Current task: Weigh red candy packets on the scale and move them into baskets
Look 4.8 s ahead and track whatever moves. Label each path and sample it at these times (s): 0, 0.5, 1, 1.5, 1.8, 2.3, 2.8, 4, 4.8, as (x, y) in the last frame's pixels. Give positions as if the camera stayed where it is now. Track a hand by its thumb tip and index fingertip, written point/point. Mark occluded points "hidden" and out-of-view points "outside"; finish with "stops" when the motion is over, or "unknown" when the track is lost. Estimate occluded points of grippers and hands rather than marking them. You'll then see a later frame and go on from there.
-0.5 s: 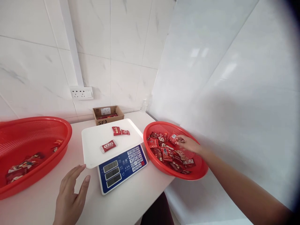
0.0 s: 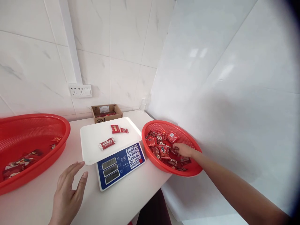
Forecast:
red candy packet with white lettering: hidden (164, 132) (117, 142) stops
small red candy packet: hidden hidden hidden hidden (165, 146) (167, 133) (124, 139) (118, 135) (118, 135)
left hand: (87, 173)/(85, 164) (85, 175)/(85, 165) (81, 174)/(82, 165) (85, 174)/(86, 165) (85, 173)/(86, 164) (84, 174)/(85, 165) (81, 175)/(83, 165) (85, 175)/(87, 165) (84, 174)/(85, 165)
right hand: (176, 152)/(173, 150) (167, 131)/(166, 133) (130, 128)/(129, 129) (164, 151)/(159, 143) (168, 152)/(160, 141) (163, 136)/(166, 129) (119, 144)/(120, 126) (162, 153)/(158, 145) (162, 137)/(159, 137)

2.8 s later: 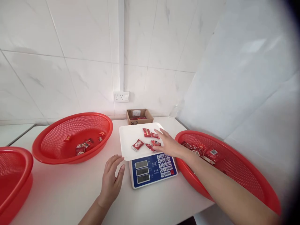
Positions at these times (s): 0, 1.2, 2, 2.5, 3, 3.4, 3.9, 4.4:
small red candy packet: (156, 143) (150, 138) stops
dark red candy packet: hidden hidden (198, 154) (208, 162) (161, 134) (161, 138) (161, 142) (161, 142)
left hand: (122, 166)/(124, 159) (126, 167)/(126, 159) (124, 166)/(124, 158) (124, 165)/(125, 157) (122, 165)/(123, 157) (121, 166)/(123, 158) (115, 162)/(117, 153) (127, 165)/(127, 157)
right hand: (152, 147)/(154, 130) (200, 170)/(194, 159) (202, 151)/(196, 150) (208, 157)/(206, 158) (164, 134)/(164, 128) (142, 133)/(145, 126) (162, 136)/(159, 129) (167, 200)/(160, 195)

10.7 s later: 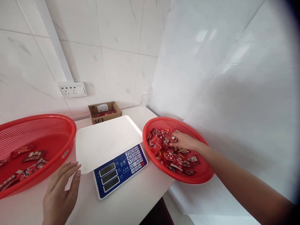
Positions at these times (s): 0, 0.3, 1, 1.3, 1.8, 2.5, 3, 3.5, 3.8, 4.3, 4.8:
bunch of three red candy packets: hidden hidden (155, 128) (124, 134) (121, 136) stops
left hand: (80, 173)/(81, 166) (80, 173)/(81, 167) (79, 174)/(81, 167) (75, 174)/(79, 168) (72, 170)/(68, 160) (71, 169)/(65, 159) (72, 168)/(68, 159) (72, 168)/(67, 160) (71, 168)/(67, 160) (72, 169)/(69, 160) (70, 169)/(67, 161)
right hand: (170, 144)/(169, 139) (157, 154)/(153, 138) (156, 131)/(157, 129) (125, 134)/(122, 124) (120, 117)/(120, 113) (143, 121)/(142, 118) (168, 160)/(165, 157) (160, 147)/(158, 135) (160, 145)/(159, 135) (159, 145)/(155, 136) (161, 127)/(159, 122)

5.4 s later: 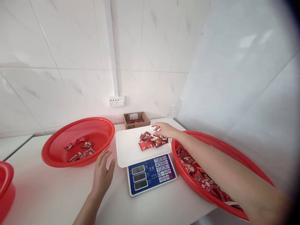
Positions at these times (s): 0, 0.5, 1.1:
red and white candy packet: (157, 129) (153, 139) (153, 139)
right hand: (154, 134)/(151, 128) (160, 133)/(158, 131) (210, 152)/(208, 155)

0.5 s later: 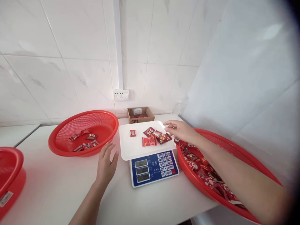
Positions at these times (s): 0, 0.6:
right hand: (165, 128)/(163, 126) (218, 150)/(216, 153)

